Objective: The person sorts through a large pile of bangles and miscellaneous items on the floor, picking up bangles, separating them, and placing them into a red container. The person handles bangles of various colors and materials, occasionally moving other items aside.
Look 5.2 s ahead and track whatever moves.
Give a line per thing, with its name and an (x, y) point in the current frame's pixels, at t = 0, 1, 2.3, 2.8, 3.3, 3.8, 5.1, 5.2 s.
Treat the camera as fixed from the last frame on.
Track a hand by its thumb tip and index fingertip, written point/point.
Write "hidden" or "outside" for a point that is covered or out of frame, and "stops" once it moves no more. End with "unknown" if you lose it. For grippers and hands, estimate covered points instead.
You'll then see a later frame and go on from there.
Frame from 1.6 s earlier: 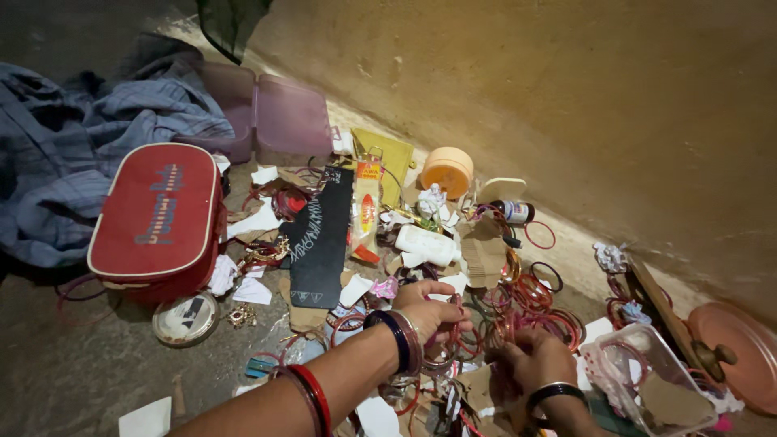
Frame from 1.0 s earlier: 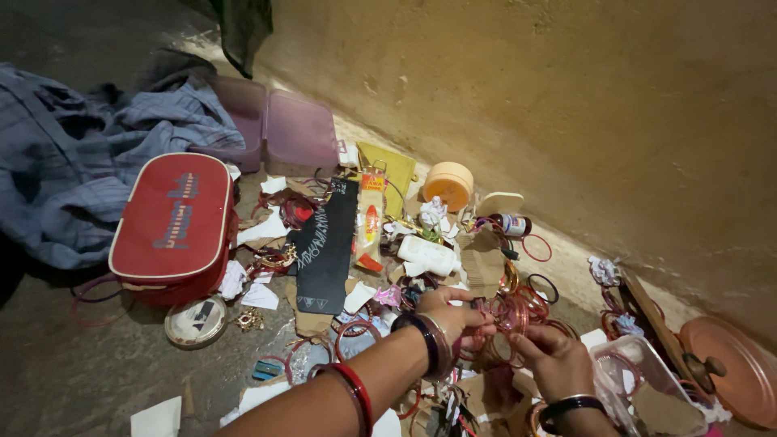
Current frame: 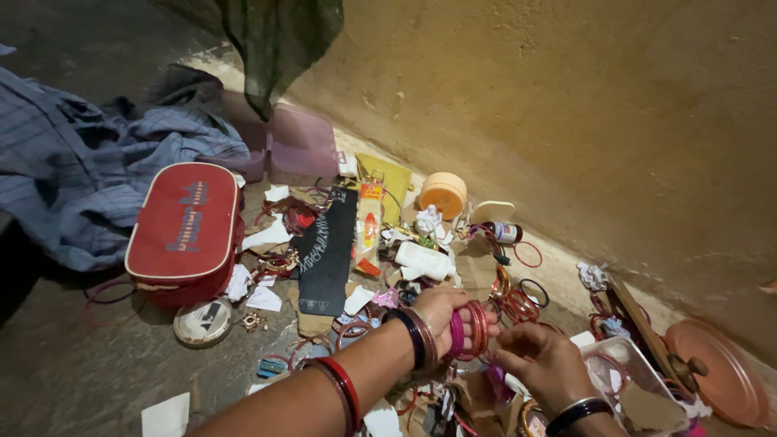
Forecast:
stack of magenta bangles: (458, 334) (476, 349) (445, 339) (449, 337) (461, 334) (465, 338) (449, 352) (454, 353)
red and gold bangles: (478, 329) (491, 349) hidden hidden hidden hidden hidden hidden
thin dark pink bangle: hidden hidden hidden (494, 342) (486, 329) (480, 334) hidden hidden
left hand: (465, 295)/(476, 296) (497, 317)/(489, 297) (461, 309)/(463, 304) (460, 303)/(464, 305) (462, 297)/(470, 304) (464, 301)/(469, 302) (460, 319)/(450, 310) (462, 323)/(450, 312)
right hand: (494, 357)/(499, 342) (476, 384)/(479, 303) (536, 369)/(531, 362) (519, 357)/(520, 346) (504, 336)/(505, 332) (488, 352)/(488, 344) (497, 343)/(499, 338) (495, 346)/(494, 342)

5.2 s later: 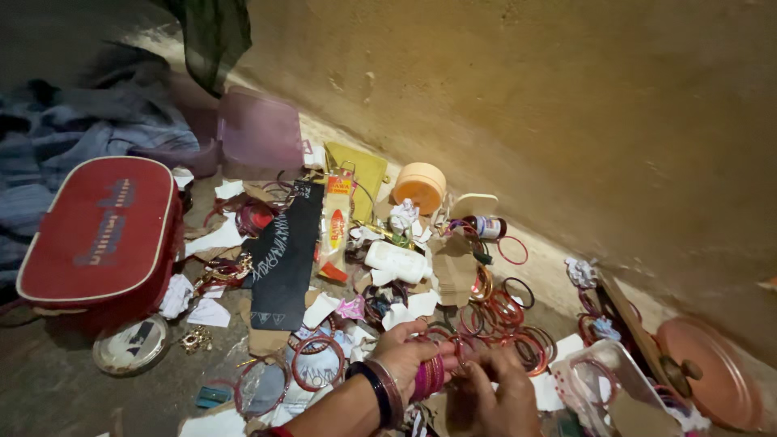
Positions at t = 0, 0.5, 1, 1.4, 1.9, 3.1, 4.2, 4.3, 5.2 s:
stack of magenta bangles: (429, 375) (430, 369) (411, 353) (385, 348) (361, 321) (383, 319) (379, 330) (379, 331) (390, 333)
small bunch of pink bangles: hidden hidden hidden hidden (456, 236) (456, 236) (482, 268) (493, 285) hidden
crumpled grey-brown paper: hidden hidden hidden (455, 278) (395, 240) (283, 276) stops
left hand: (437, 342)/(426, 328) (441, 342)/(431, 326) (418, 318)/(410, 304) (394, 312)/(386, 299) (370, 282)/(366, 270) (393, 288)/(392, 278) (389, 299)/(386, 290) (389, 299)/(387, 290) (374, 281)/(398, 294)
right hand: (473, 368)/(473, 362) (453, 376)/(454, 367) (495, 361)/(494, 351) (452, 322)/(460, 298) (377, 311)/(383, 280) (453, 294)/(449, 278) (473, 294)/(485, 290) (494, 305)/(499, 303) (470, 304)/(476, 296)

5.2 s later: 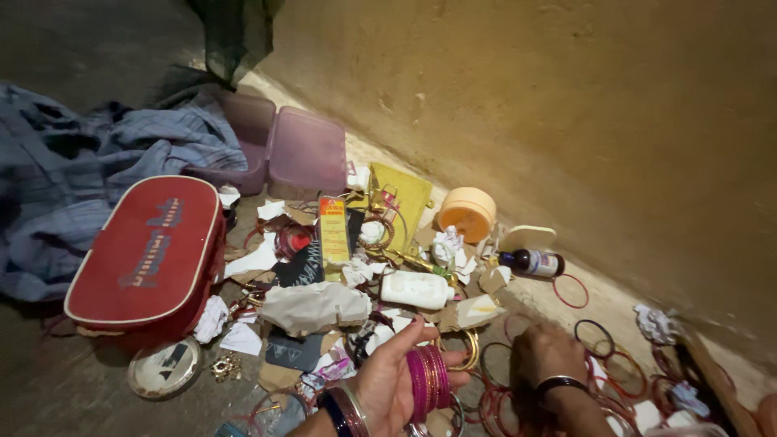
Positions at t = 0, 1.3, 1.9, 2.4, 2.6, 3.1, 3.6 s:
stack of magenta bangles: (427, 380) (450, 406) (491, 406) (494, 399) (484, 396) stops
small bunch of pink bangles: hidden (568, 357) (568, 357) (568, 357) (568, 352) (556, 352) (539, 372)
left hand: (412, 320)/(437, 334) (428, 334)/(458, 353) (491, 344)/(507, 359) (492, 345)/(510, 359) (484, 344)/(499, 360) stops
right hand: (519, 346)/(526, 336) (526, 422)/(520, 409) (563, 427)/(560, 415) (564, 367)/(573, 367) (551, 364)/(563, 363) (554, 357)/(562, 358) (559, 382)/(548, 382)

